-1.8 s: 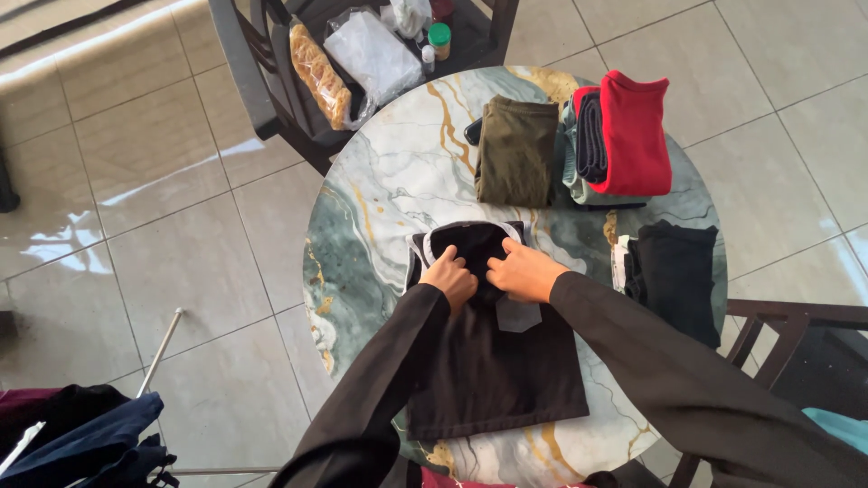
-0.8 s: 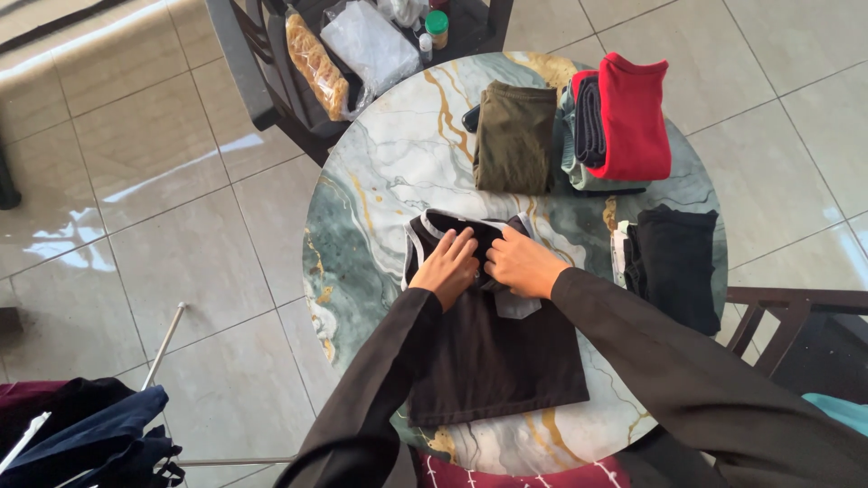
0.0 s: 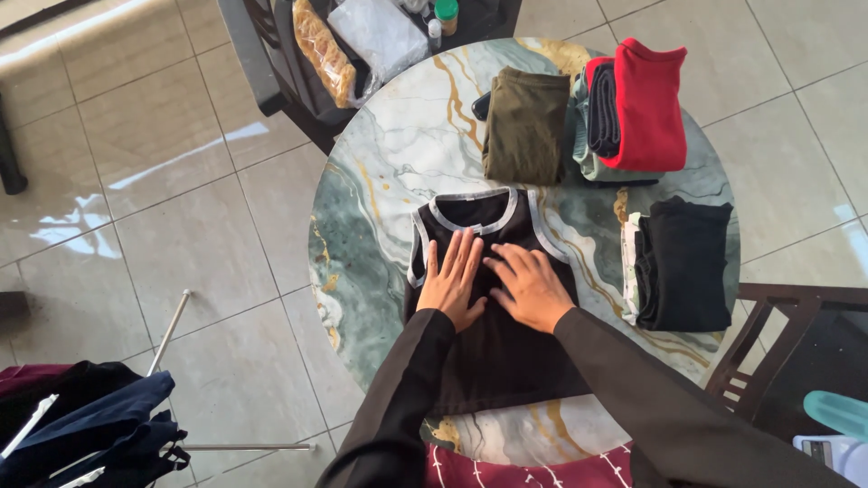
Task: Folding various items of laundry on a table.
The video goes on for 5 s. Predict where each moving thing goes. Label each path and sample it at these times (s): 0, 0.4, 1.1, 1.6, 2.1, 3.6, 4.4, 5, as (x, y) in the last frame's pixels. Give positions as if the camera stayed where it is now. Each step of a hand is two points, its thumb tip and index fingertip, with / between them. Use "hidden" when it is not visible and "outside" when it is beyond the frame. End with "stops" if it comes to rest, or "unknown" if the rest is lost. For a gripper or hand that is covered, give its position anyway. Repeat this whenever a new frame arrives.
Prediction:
black tank top with grey trim: (494, 314) (494, 314) (488, 338) (511, 340) (512, 356) (527, 343) (525, 338) (521, 340)
left hand: (486, 304)/(478, 241) (464, 317)/(438, 267) (407, 324)/(398, 318) (415, 355)/(428, 332) (416, 392)/(429, 362) (474, 375)/(468, 361) (447, 370)/(464, 348) (452, 292)/(456, 272)
right hand: (496, 290)/(489, 258) (517, 355)/(537, 297) (588, 355)/(601, 356) (506, 448)/(524, 430) (559, 462)/(564, 450) (538, 416)/(540, 395) (528, 427)/(532, 380) (570, 315)/(572, 282)

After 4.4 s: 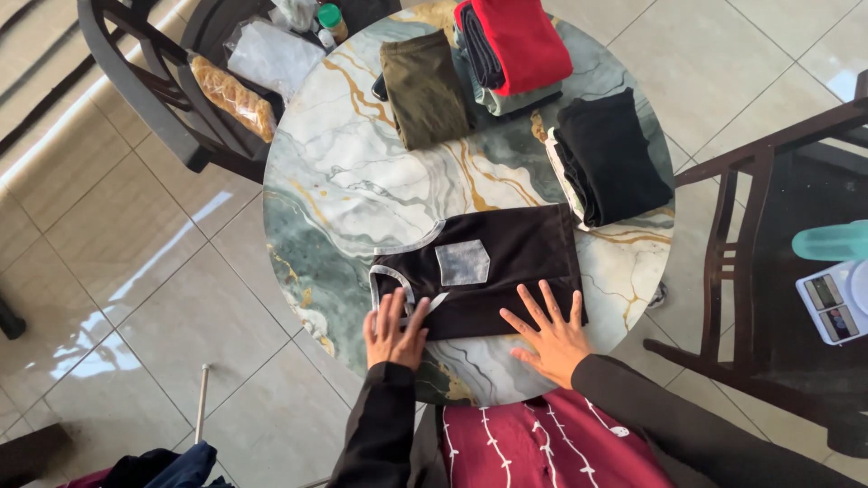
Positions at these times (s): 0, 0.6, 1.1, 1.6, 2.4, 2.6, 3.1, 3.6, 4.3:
black tank top with grey trim: (481, 274) (480, 278) (472, 303) stops
left hand: (422, 329)/(427, 303) (407, 260)/(403, 241) (383, 296)/(385, 291) (386, 302)/(386, 281) (474, 339)/(454, 293) (475, 340)/(452, 292) (472, 340)/(448, 292) (477, 336)/(449, 289) (472, 324)/(425, 277)
right hand: (512, 352)/(500, 309) (514, 237)/(502, 206) (540, 296)/(527, 277) (545, 321)/(527, 292) (547, 341)/(527, 300) (550, 342)/(527, 302) (553, 341)/(527, 300) (534, 341)/(523, 298) (503, 327)/(487, 281)

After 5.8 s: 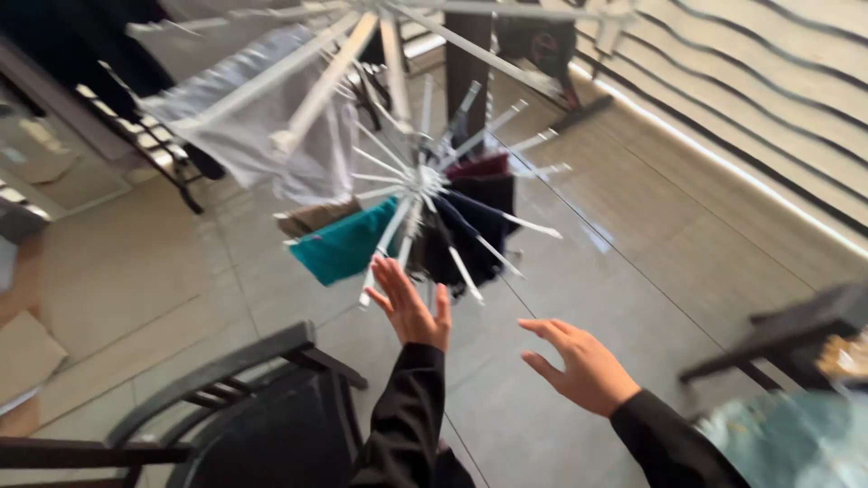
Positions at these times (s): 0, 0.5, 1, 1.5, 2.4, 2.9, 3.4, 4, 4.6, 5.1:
white shorts: (271, 119) (255, 110) (306, 114) (355, 107) (398, 155) (468, 132) (816, 422) outside outside outside
white rotary drying rack: (407, 108) (367, 59) (339, 42) (350, 44) (379, 54) (379, 54) (379, 54) (379, 54) hidden hidden
left hand: (443, 285)/(388, 259) (176, 141)/(168, 120) (316, 197)/(307, 165) (393, 163)/(383, 143) (397, 112)/(395, 98) (371, 93)/(351, 49) (657, 309)/(691, 270) outside outside outside
right hand: (526, 357)/(524, 322) (237, 202)/(218, 157) (343, 202)/(347, 177) (421, 164)/(421, 156) (419, 94)/(417, 91) (547, 14)/(525, 0) unknown

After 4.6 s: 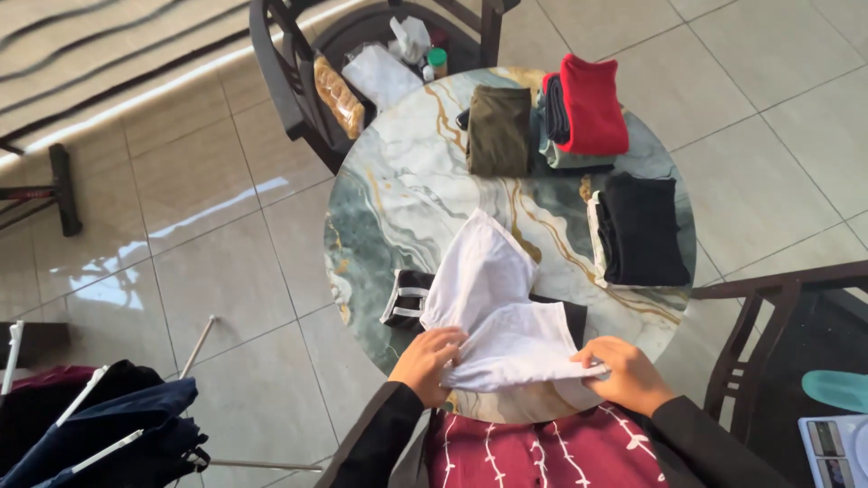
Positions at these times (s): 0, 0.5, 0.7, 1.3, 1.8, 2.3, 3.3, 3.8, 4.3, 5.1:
white shorts: (495, 314) (481, 282) (472, 289) (478, 275) (480, 272) (491, 274) (491, 277) (527, 309) (537, 317) (543, 324)
left hand: (451, 378)/(454, 361) (447, 334)/(441, 327) (447, 335)/(438, 335) (453, 335)/(445, 302) (431, 344)/(439, 303) (467, 297)/(459, 252) (476, 270)/(465, 244) (498, 299)/(491, 280) (509, 309)/(500, 286) (511, 346)/(521, 334)
right hand: (587, 371)/(588, 360) (510, 239)/(514, 229) (480, 230)/(478, 222) (460, 319)/(454, 270) (459, 351)/(464, 284) (501, 313)/(504, 308) (512, 280)/(534, 268) (541, 301)/(551, 293) (559, 320)/(580, 289) (565, 349)/(549, 333)

